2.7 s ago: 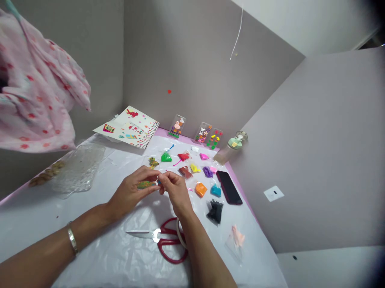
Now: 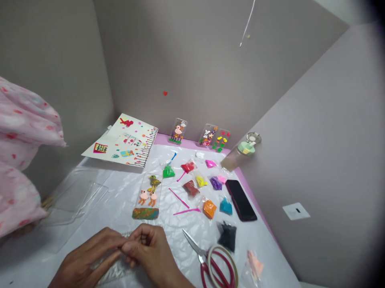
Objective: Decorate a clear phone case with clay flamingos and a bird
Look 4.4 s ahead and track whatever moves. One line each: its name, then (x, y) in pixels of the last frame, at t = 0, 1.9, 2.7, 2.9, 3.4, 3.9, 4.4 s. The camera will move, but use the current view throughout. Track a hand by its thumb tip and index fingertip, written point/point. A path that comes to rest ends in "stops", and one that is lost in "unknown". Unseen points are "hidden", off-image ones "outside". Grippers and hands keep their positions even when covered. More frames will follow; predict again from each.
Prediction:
clear textured phone case: (117, 268) (119, 258) (118, 254) (117, 257) (117, 252) (116, 255) (121, 252)
small piece of teal clay: hidden hidden hidden hidden (107, 236) (129, 238) (129, 238)
right hand: (118, 246)/(128, 250) (124, 246)/(120, 248) (122, 250)/(118, 251) (121, 249)/(117, 251) (124, 241)/(118, 245) (122, 246)/(125, 237) (121, 246)/(126, 237)

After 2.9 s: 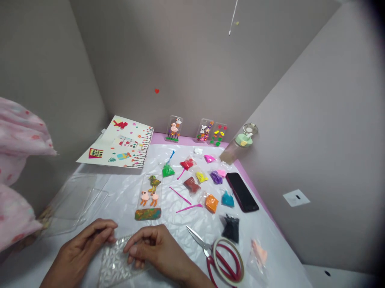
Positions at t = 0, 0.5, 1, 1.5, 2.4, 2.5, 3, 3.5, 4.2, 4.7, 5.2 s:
small piece of teal clay: hidden (111, 240) (132, 241) (132, 241) (139, 229) (139, 230) (129, 240) (132, 238) (135, 234) stops
left hand: (110, 230)/(110, 229) (109, 233)/(101, 252) (117, 238)/(112, 244) (120, 241)/(119, 241) (124, 247)/(129, 241) (124, 247)/(128, 244) (130, 248)/(132, 241) (126, 243)/(128, 248) (116, 240)/(122, 234) (117, 241)/(116, 242) unknown
right hand: (124, 253)/(121, 255) (127, 245)/(121, 249) (125, 250)/(128, 240) (124, 250)/(129, 240) (133, 229)/(134, 229) (130, 234)/(134, 229) (125, 245)/(133, 240) (121, 249)/(133, 245) (133, 233)/(135, 233) stops

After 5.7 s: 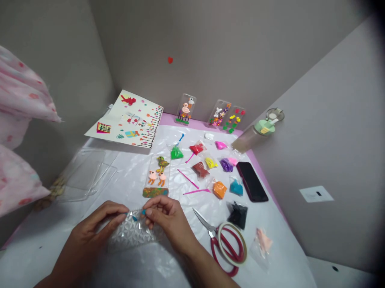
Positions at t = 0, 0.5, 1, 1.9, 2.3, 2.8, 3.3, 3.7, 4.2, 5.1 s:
small piece of teal clay: (144, 212) (143, 213) (143, 213) (144, 213) (145, 212) (143, 212) (143, 212) (142, 214) (135, 222) (140, 214)
left hand: (125, 216)/(123, 219) (128, 226)/(128, 222) (131, 227)/(131, 227) (135, 226)/(129, 227) (128, 229)/(123, 224) (130, 225)/(128, 222) (125, 224)/(127, 221) (122, 227)/(125, 214) (135, 225)/(137, 221) (119, 216)/(116, 216)
right hand: (141, 211)/(144, 211) (142, 211)/(144, 211) (142, 212)/(143, 211) (141, 212)/(144, 211) (143, 210)/(145, 211) (140, 214)/(145, 210) (141, 212)/(145, 212) (139, 214)/(141, 215) (132, 225)/(140, 221) (138, 215)/(136, 213)

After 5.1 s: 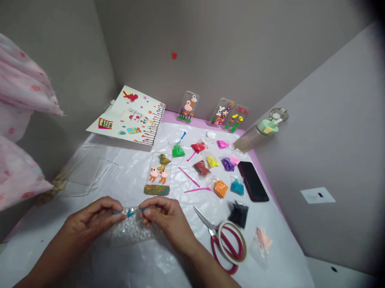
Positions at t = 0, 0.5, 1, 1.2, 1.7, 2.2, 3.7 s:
small piece of teal clay: (141, 210) (129, 213) (129, 213) (129, 213) (129, 213) (129, 213) hidden
left hand: (120, 213)/(117, 212) (115, 210)/(113, 210) (115, 210)/(111, 212) (117, 214)/(114, 213) (122, 220)/(124, 218) (126, 218)/(125, 215) (133, 222)/(135, 226)
right hand: (140, 211)/(137, 209) (140, 210)/(138, 212) (140, 210)/(139, 212) (140, 210)/(139, 212) (140, 210)/(138, 213) (140, 211)/(138, 213) (125, 231)/(139, 224)

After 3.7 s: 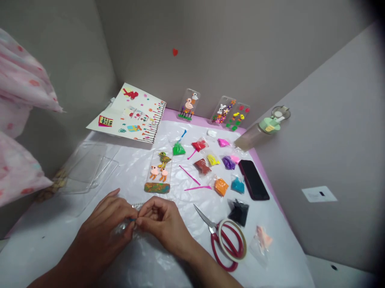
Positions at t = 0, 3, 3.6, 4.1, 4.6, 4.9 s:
right hand: (126, 228)/(140, 221) (137, 213)/(138, 210) (138, 211)/(138, 210) (140, 209)/(139, 213) (138, 211)/(138, 214) (137, 212)/(138, 214)

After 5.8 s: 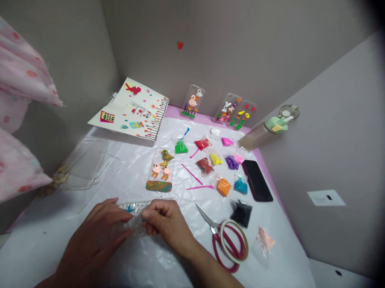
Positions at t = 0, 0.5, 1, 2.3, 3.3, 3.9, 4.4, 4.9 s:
clear textured phone case: (136, 220) (139, 209) (139, 209) (136, 220) (143, 219) (127, 221) (120, 222) (120, 222)
pink sculpting tool: (192, 174) (192, 174) (192, 174) (192, 174) (190, 173) (167, 178) (131, 208) (127, 212)
left hand: (128, 229)/(128, 218) (138, 227)/(138, 221) (119, 221)/(120, 220) (131, 217)/(121, 218) (121, 219)/(124, 212) (120, 213)/(125, 211) stops
right hand: (140, 210)/(146, 227) (134, 214)/(143, 234) (145, 202)/(142, 225) (138, 209)/(141, 229) (196, 183)/(193, 182) (176, 189)/(170, 193) (146, 208)/(135, 213) (138, 212)/(128, 218)

